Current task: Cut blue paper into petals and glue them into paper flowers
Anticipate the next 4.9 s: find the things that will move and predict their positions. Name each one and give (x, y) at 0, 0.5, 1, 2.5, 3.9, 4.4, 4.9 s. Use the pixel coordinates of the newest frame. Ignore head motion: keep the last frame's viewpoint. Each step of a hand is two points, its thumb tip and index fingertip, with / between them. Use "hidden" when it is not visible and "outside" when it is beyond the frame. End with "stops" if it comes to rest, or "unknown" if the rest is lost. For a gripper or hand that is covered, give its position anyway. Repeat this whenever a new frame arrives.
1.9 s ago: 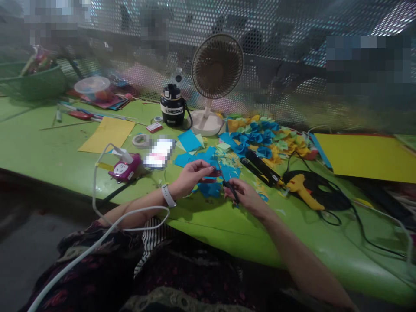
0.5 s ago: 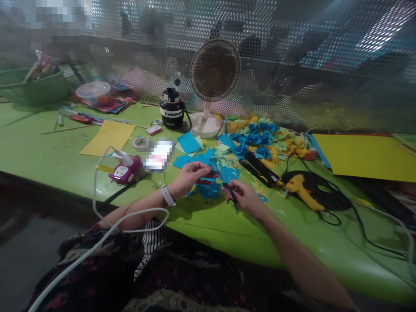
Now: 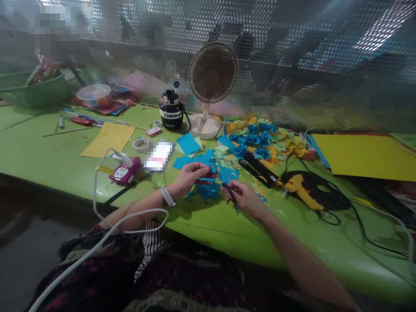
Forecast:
black-handled scissors: (228, 189) (229, 190) (229, 190) (240, 171) (244, 176) stops
blue paper petal piece: (210, 178) (211, 178) (209, 179) (210, 170) (216, 177) (226, 177) (217, 181)
left hand: (213, 167)/(208, 170) (214, 170)/(209, 173) (214, 170)/(209, 173) (211, 165)/(210, 165) (218, 180)/(222, 170) (204, 192)/(199, 187) (214, 182)/(209, 176)
right hand: (219, 190)/(228, 195) (219, 191)/(229, 194) (219, 191)/(229, 194) (239, 178)/(244, 176) (220, 179)/(222, 182) (228, 177)/(229, 181) (224, 186)/(224, 188)

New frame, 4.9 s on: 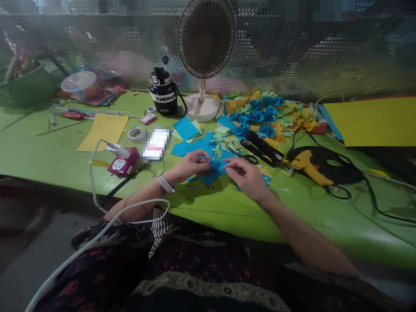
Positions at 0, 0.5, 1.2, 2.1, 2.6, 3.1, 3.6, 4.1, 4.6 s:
left hand: (215, 166)/(209, 160) (215, 169)/(219, 160) (218, 173)/(218, 163) (218, 175)/(219, 163) (218, 172)/(218, 160) (219, 172)/(212, 170) (219, 172)/(213, 170) (213, 162)/(207, 161) (212, 159)/(206, 159)
right hand: (225, 169)/(226, 171) (225, 172)/(227, 175) (224, 175)/(228, 177) (224, 173)/(228, 176) (222, 171)/(227, 162) (223, 173)/(225, 162) (223, 172)/(225, 163) (234, 181)/(244, 184) (231, 161)/(237, 164)

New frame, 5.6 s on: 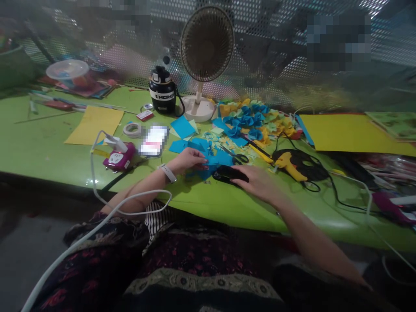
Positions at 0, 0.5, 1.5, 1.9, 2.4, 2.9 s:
blue paper petal piece: (212, 162) (213, 168) (215, 171) stops
left hand: (210, 162)/(204, 160) (212, 167)/(209, 166) (215, 173)/(211, 169) stops
right hand: (232, 179)/(228, 169) (233, 179)/(229, 169) (203, 151)/(206, 145) (201, 153)/(205, 142) stops

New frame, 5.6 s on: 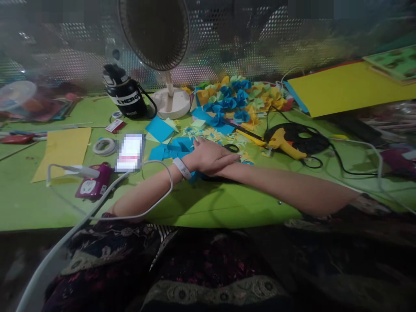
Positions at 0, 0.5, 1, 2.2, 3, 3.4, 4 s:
black stapler: (214, 177) (214, 173) (216, 176) (232, 132) stops
blue paper petal piece: hidden hidden (197, 172) (201, 149) stops
left hand: (238, 158)/(228, 165) (237, 157)/(226, 166) (211, 149)/(215, 143) (199, 153)/(198, 144) (198, 150)/(198, 142) (198, 151)/(199, 142) (199, 154)/(201, 143)

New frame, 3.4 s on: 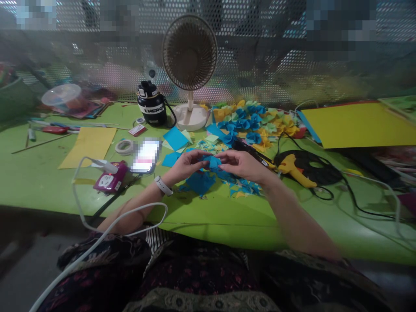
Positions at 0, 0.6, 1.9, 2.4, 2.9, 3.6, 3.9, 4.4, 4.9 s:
left hand: (209, 164)/(211, 156) (210, 167)/(213, 157) (213, 173)/(211, 158) (211, 171)/(211, 153) (203, 169)/(211, 151) (202, 173)/(213, 157) (207, 166)/(210, 150) (206, 162)/(208, 152) (206, 162)/(208, 152)
right hand: (219, 169)/(213, 160) (216, 170)/(212, 162) (214, 169)/(208, 163) (212, 160)/(214, 167) (214, 162)/(214, 163) (211, 168)/(211, 167) (212, 159)/(218, 158) stops

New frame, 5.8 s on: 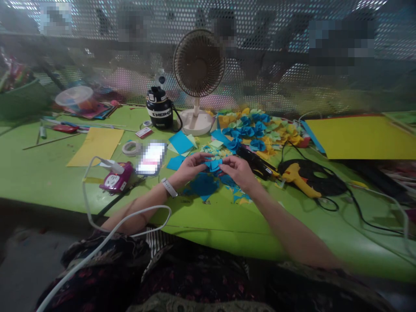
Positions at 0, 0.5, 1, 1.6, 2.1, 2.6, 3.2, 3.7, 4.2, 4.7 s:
blue paper petal piece: (215, 165) (216, 166) (215, 166) (215, 164) (213, 164) (211, 163) (207, 161) (202, 161) (213, 165) (216, 163)
left hand: (211, 167)/(213, 157) (210, 169)/(214, 161) (210, 167)/(212, 159) (212, 164)/(212, 158) (213, 165)/(212, 158) (214, 165)/(212, 154) (213, 164)/(209, 153) (210, 161)/(204, 152) (213, 167)/(213, 161) (213, 166)/(214, 162)
right hand: (217, 166)/(220, 166) (217, 167)/(220, 164) (217, 165)/(217, 162) (219, 166)/(220, 158) (220, 165)/(217, 164) (221, 166)/(213, 163) (215, 170)/(208, 163) (206, 175)/(205, 159) (219, 165)/(214, 163) (220, 164)/(216, 164)

